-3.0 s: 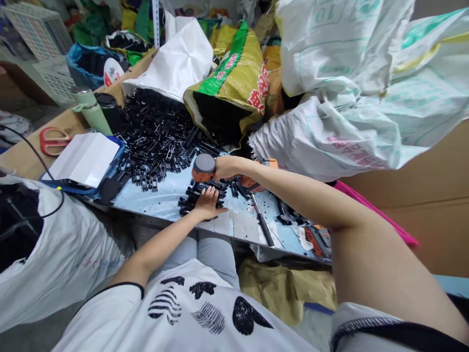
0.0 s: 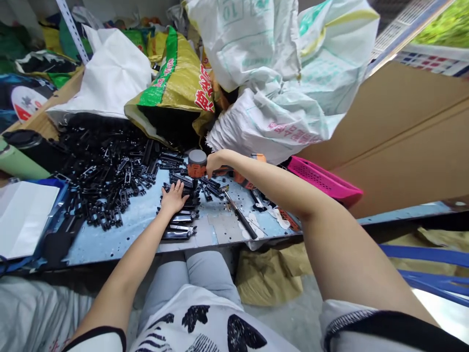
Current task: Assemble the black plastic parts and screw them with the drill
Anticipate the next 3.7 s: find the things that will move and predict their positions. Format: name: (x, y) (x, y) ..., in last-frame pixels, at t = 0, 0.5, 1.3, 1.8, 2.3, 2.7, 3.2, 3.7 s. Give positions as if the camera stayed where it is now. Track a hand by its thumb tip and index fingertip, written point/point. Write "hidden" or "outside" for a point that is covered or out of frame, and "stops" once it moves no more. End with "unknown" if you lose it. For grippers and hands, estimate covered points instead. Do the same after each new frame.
orange and grey cordless drill: (215, 166) (215, 170) (217, 176) (221, 184) (223, 195) (220, 204) (222, 219) (274, 203)
bunch of assembled black plastic parts: (182, 208) (182, 206) (177, 205) (174, 205) (174, 207) (172, 208) (175, 208) (178, 209)

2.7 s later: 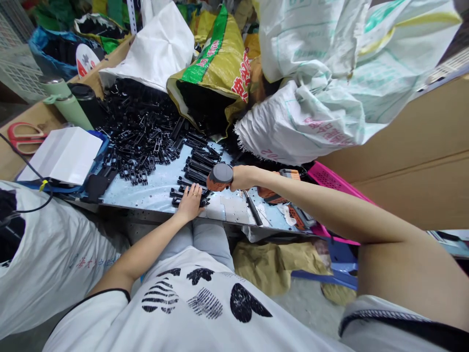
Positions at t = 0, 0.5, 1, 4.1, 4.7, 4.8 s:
orange and grey cordless drill: (242, 181) (242, 194) (292, 195) hidden hidden hidden
bunch of assembled black plastic parts: (195, 179) (197, 179) (199, 180) outside outside outside
left hand: (205, 208)/(202, 188) (204, 208)/(201, 188) (206, 205)/(205, 200) outside outside outside
right hand: (233, 192)/(233, 187) (232, 206)/(230, 200) (271, 187)/(276, 185) outside outside outside

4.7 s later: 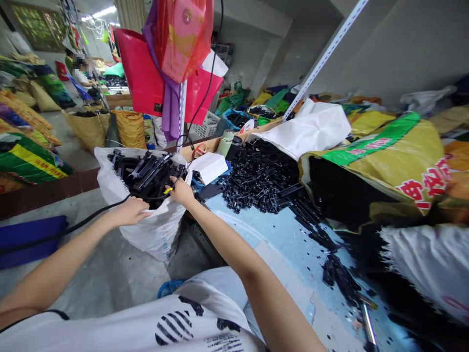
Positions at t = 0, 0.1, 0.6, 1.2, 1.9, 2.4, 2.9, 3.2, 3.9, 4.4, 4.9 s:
black plastic arm with round end: hidden hidden hidden (277, 188) (287, 218) (272, 243) (279, 255) (288, 261) (304, 262) (281, 255) (269, 254)
long black plastic folding bracket: hidden hidden hidden hidden hidden (312, 255) (293, 269) (300, 283) (310, 270) (288, 273) (293, 269)
left hand: (150, 214)/(144, 215) (146, 214)/(140, 218) (170, 226)/(174, 227) (282, 193)/(280, 190) (289, 219)/(283, 219) (278, 243)/(268, 246) (285, 258)/(280, 250) (292, 264)/(292, 257) (306, 265)/(312, 258) (281, 266)/(295, 263) (280, 270)/(285, 266)
right hand: (167, 187)/(169, 178) (161, 193)/(161, 187) (212, 215)/(207, 216) (300, 263)/(292, 262) (311, 208)/(309, 207) (307, 252)/(310, 241) (288, 266)/(292, 257) (305, 268)/(296, 255) (308, 271)/(309, 256) (350, 265)/(342, 255) (309, 281)/(308, 276)

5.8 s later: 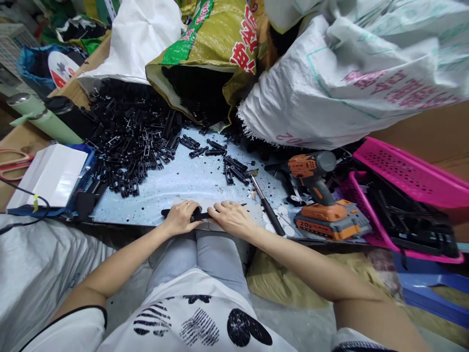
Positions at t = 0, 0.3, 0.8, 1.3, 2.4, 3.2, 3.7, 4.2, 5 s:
black plastic arm with round end: (176, 212) (180, 214) (186, 218) (186, 218) (187, 224) (202, 280) (190, 189) (189, 178) (189, 178)
long black plastic folding bracket: (202, 214) (203, 210) (203, 212) (212, 213) (201, 212) (227, 292) (197, 185) (189, 172) (189, 172)
black plastic arm with round end: hidden hidden hidden hidden hidden hidden hidden (175, 142) (167, 189)
left hand: (203, 221)/(199, 209) (208, 207)/(206, 194) (219, 158)/(225, 155) (211, 166)/(213, 163) (193, 217)/(194, 203) (192, 262)/(200, 259) (204, 195)/(197, 179) (178, 149)/(175, 147) (172, 188)/(167, 187)
right hand: (209, 219)/(212, 214) (215, 217)/(217, 211) (216, 217)/(216, 211) (252, 163)/(249, 159) (212, 212)/(208, 208) (239, 293)/(233, 262) (201, 148)/(203, 145) unknown

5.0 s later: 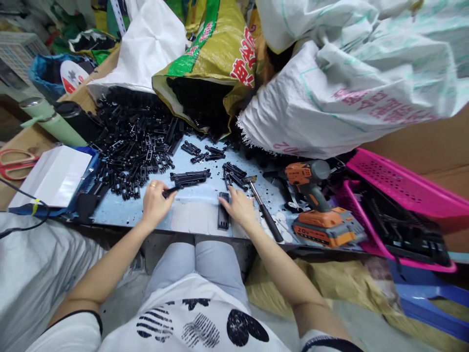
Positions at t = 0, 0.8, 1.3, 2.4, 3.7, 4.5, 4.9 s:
small hammer with black grip: (264, 209) (264, 209) (264, 209) (264, 209) (264, 209) (268, 205) (284, 211)
black plastic arm with round end: (169, 192) (200, 208) (204, 207) (194, 214) (182, 214) (189, 224) (189, 224)
long black plastic folding bracket: (224, 210) (215, 217) (217, 205) (207, 216) (206, 222) (213, 218) (213, 218)
left hand: (174, 191)/(169, 190) (204, 209)/(205, 202) (206, 210)/(210, 198) (197, 216)/(210, 212) (207, 229)/(204, 212) (223, 176)/(228, 175) (225, 186)/(227, 185)
right hand: (222, 199)/(225, 189) (213, 206)/(210, 195) (213, 212)/(210, 194) (280, 192)/(280, 186) (215, 226)/(217, 220) (267, 208)/(269, 204) (274, 178)/(273, 179)

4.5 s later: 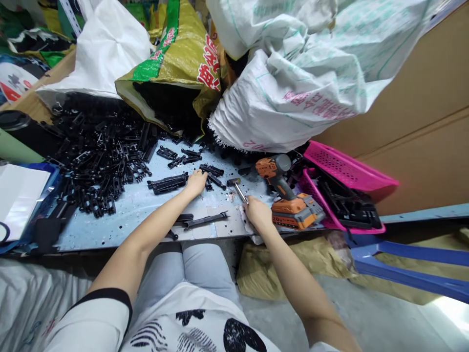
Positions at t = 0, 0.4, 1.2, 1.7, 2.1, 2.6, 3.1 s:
small hammer with black grip: (245, 200) (258, 204) stops
left hand: (201, 178)/(206, 176) (204, 187)/(206, 186) (200, 151)/(199, 151) (198, 153)/(202, 145) (198, 161)/(198, 155) (207, 155)/(210, 152) (209, 155)/(209, 153)
right hand: (244, 203)/(246, 199) (248, 174)/(247, 175) (213, 212)/(215, 211) (213, 212)/(214, 211) (213, 213)/(214, 212) (217, 213)/(215, 215) (215, 212)/(211, 208)

